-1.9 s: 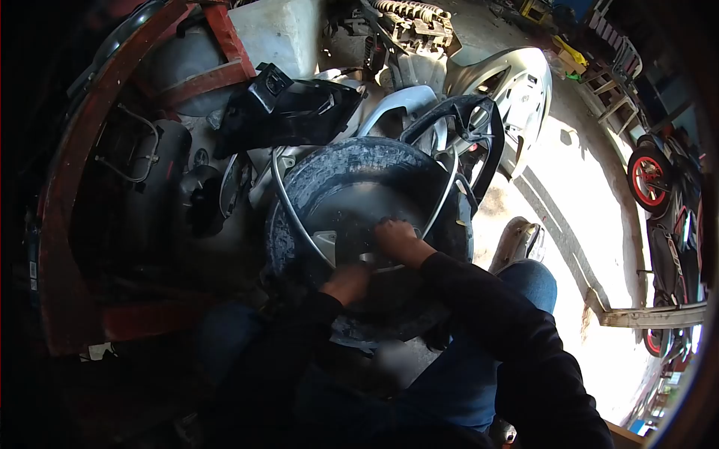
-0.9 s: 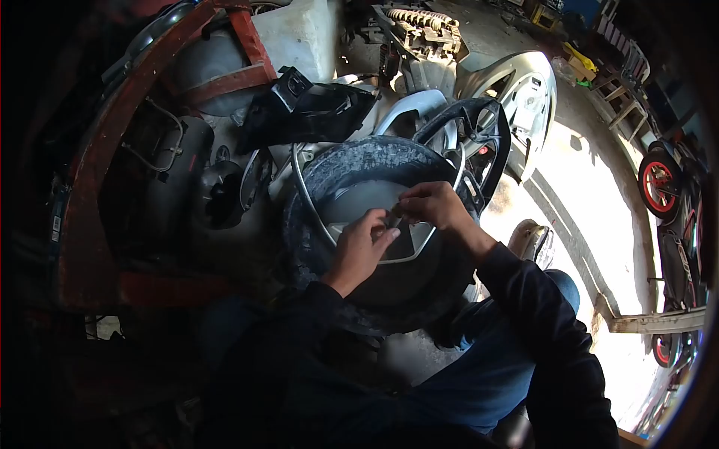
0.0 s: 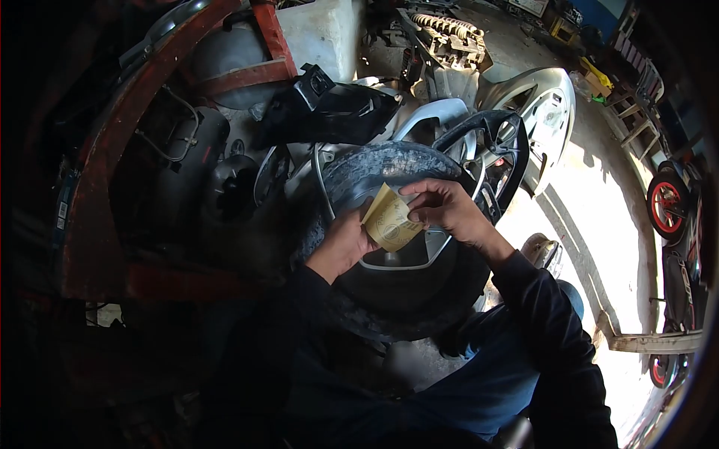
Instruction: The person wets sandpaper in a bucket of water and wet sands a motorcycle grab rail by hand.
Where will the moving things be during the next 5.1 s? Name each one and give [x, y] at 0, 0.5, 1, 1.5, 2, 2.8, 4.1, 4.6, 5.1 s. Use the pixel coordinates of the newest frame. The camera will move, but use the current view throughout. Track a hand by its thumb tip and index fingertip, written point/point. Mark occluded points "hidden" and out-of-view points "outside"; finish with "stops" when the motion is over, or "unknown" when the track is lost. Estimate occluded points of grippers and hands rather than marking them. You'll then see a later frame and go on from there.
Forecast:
small yellow-backed sandpaper piece: [391, 219] [388, 215] [420, 219] [486, 201] [483, 193] [486, 211] stops
gray and yellow wet sandpaper sheets: hidden hidden hidden hidden hidden hidden [397, 194] [405, 194] [415, 208]
left hand: [367, 195]/[386, 203] [358, 187]/[383, 198] [417, 208]/[411, 210] [425, 231]/[415, 225] [411, 251]/[399, 234] [398, 273]/[392, 256] [384, 197]/[394, 198] [385, 202]/[384, 197] [383, 225]/[378, 212]
right hand: [413, 219]/[402, 195] [413, 223]/[400, 195] [434, 212]/[427, 207] [484, 221]/[483, 211] [471, 212]/[474, 204] [406, 213]/[397, 191] [410, 208]/[402, 171] [423, 194]/[412, 174] [415, 212]/[411, 195]

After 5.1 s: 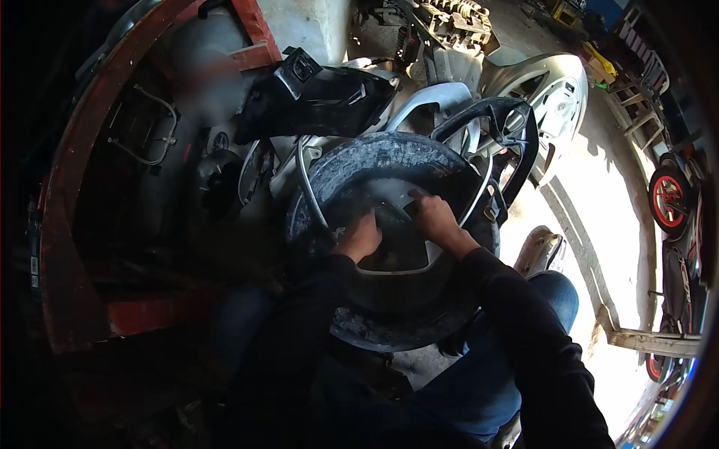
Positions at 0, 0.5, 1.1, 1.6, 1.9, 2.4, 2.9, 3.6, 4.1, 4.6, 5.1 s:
silver motorcycle grab rail: [393, 266] [393, 266] [393, 266] [393, 266] [393, 266] [393, 266] [388, 263] [389, 220] [379, 235] [378, 251] [389, 260]
gray and yellow wet sandpaper sheets: [413, 208] [420, 201] [416, 213] [423, 211] [420, 211] [417, 209] hidden hidden hidden [427, 237] [429, 239]
dark gray sandpaper piece: hidden hidden hidden [383, 211] [373, 186] [372, 204] hidden hidden hidden hidden hidden
left hand: [378, 226]/[373, 210] [368, 225]/[368, 220] [368, 226]/[366, 228] [368, 214]/[367, 204] [354, 206]/[360, 195] [358, 208]/[357, 180] [400, 279]/[393, 265] [389, 205]/[371, 193] [391, 212]/[371, 200] [389, 217]/[372, 202] [386, 229]/[372, 215]
right hand: [414, 212]/[410, 193] [432, 195]/[427, 190] [425, 212]/[421, 210] [429, 205]/[427, 196] [422, 209]/[423, 200] [418, 207]/[420, 185] [444, 261]/[441, 250] [394, 273]/[385, 259] [403, 279]/[395, 274] [435, 248]/[429, 233] [441, 230]/[438, 216]

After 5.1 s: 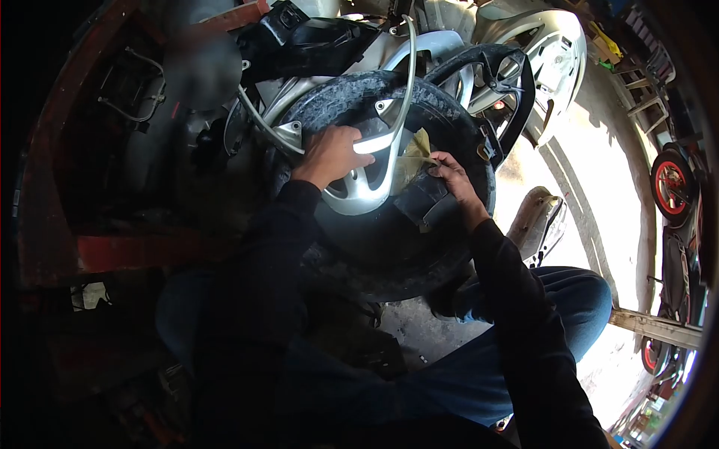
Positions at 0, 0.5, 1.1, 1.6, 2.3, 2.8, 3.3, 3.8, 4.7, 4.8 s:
silver motorcycle grab rail: [358, 161] [361, 180] [369, 209] stops
gray and yellow wet sandpaper sheets: [418, 180] [425, 168] [411, 144] [377, 134] [376, 146] [384, 136] [383, 130] [397, 131] [422, 126] [422, 125]
left hand: [368, 160]/[354, 147] [373, 185]/[364, 171] [380, 156]/[368, 154] [331, 139]/[375, 155] [360, 137]/[379, 136] [405, 163]/[380, 134] [395, 160]/[373, 133] [388, 171]/[372, 148] [348, 159]/[325, 135] [348, 160]/[327, 140]
right hand: [431, 171]/[427, 156] [443, 161]/[440, 147] [427, 150]/[430, 135] [374, 183]/[361, 152] [374, 179]/[387, 155] [388, 164]/[384, 142] [387, 157]/[377, 141] [404, 132]/[383, 132] [433, 126]/[411, 126] [433, 125]/[411, 125]

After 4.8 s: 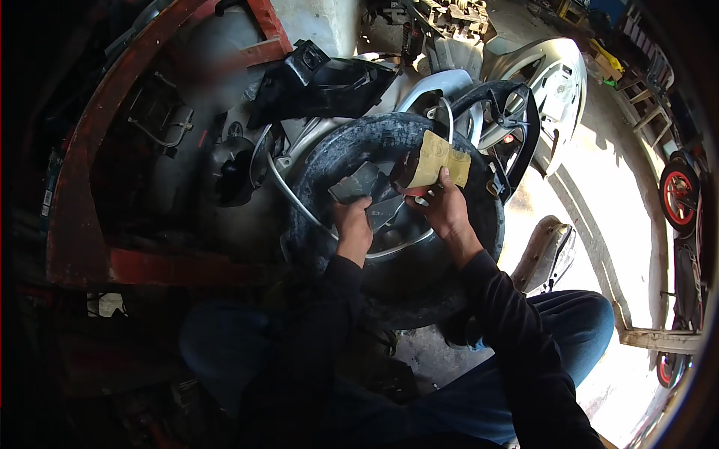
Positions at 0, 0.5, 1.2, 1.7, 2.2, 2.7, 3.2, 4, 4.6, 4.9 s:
silver motorcycle grab rail: [388, 245] [388, 245] [388, 245] [388, 245] [388, 245] [388, 245] [388, 245] [384, 242] [394, 233] [386, 210]
gray and yellow wet sandpaper sheets: [436, 165] [440, 168] [416, 179] [390, 173] [404, 170] [403, 168] [390, 198] [388, 210] [431, 160] [429, 180]
left hand: [369, 198]/[349, 179] [359, 195]/[343, 190] [346, 184]/[346, 182] [352, 176]/[342, 172] [342, 179]/[349, 180] [343, 178]/[352, 175] [351, 190]/[344, 188] [414, 248]/[410, 242] [394, 232]/[382, 221] [393, 209]/[378, 188]
right hand: [445, 166]/[426, 165] [444, 171]/[426, 170] [421, 183]/[409, 188] [392, 194]/[391, 196] [400, 190]/[397, 189] [404, 183]/[408, 185] [392, 204]/[402, 207] [390, 220]/[390, 212] [436, 168]/[424, 156] [439, 218]/[426, 183]

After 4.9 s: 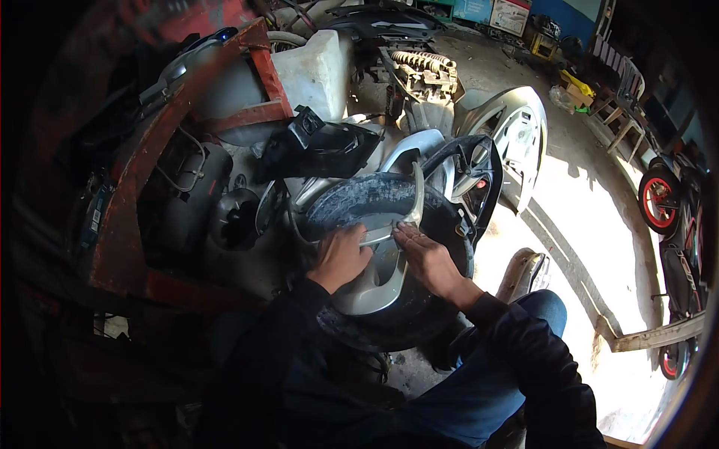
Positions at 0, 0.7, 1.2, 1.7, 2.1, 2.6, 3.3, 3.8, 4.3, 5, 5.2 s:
silver motorcycle grab rail: [368, 249] [372, 238] [369, 227] [379, 234] [369, 238] [364, 254] [368, 286] [363, 264] [362, 258] [349, 232] [346, 235]
gray and yellow wet sandpaper sheets: [401, 228] [407, 211] [398, 198] [433, 172] [419, 164] [426, 156] [400, 236] [391, 218] [388, 232] [409, 274] [404, 281]
left hand: [375, 250]/[364, 235] [361, 250]/[346, 247] [362, 235]/[347, 227] [361, 246]/[350, 239] [344, 242]/[334, 235] [345, 244]/[328, 234] [349, 291]/[352, 278] [363, 291]/[355, 266] [351, 280]/[351, 263] [336, 264]/[332, 244] [336, 266]/[334, 249]
right hand: [410, 255]/[398, 230] [408, 236]/[400, 213] [405, 231]/[391, 202] [445, 212]/[427, 180] [433, 201]/[412, 174] [434, 198]/[415, 167] [414, 262]/[396, 239] [408, 247]/[389, 224] [400, 259]/[386, 237] [408, 278]/[409, 267] [399, 292]/[402, 281]

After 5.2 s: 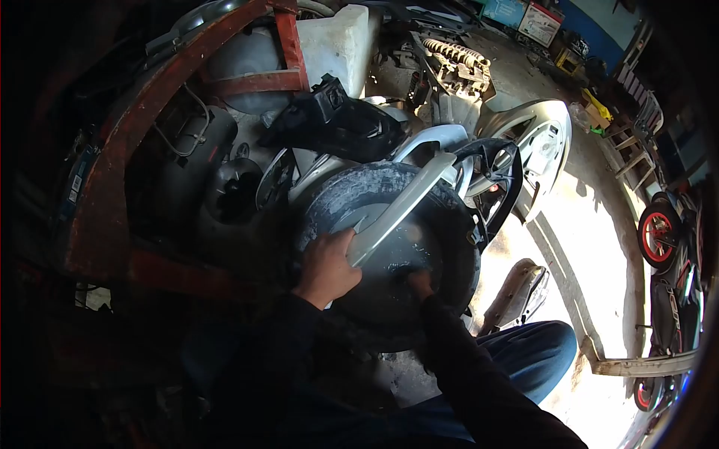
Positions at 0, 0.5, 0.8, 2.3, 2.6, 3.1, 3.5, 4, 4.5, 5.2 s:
silver motorcycle grab rail: [375, 233] [381, 237] [383, 244] [392, 244] [389, 239] [405, 254] [400, 253] [401, 253] [400, 250] [391, 262]
gray and yellow wet sandpaper sheets: [404, 276] [441, 212] [411, 211] [465, 181] [452, 185] [472, 190] [449, 207] [461, 201] [469, 185] [417, 229]
left hand: [350, 261]/[350, 242] [359, 264]/[353, 241] [367, 270]/[363, 246] [362, 275]/[361, 249] [360, 273]/[358, 249] [373, 282]/[374, 263] [369, 278]/[369, 258] [370, 282]/[371, 260] [368, 279]/[368, 255] [373, 276]/[372, 259]
right hand: [398, 287]/[402, 276] [434, 224]/[426, 212] [415, 235]/[406, 211] [471, 186]/[469, 174] [450, 215]/[447, 193] [470, 206]/[470, 191] [452, 233]/[447, 212] [462, 222]/[460, 200] [467, 212]/[467, 197] [422, 255]/[415, 231]

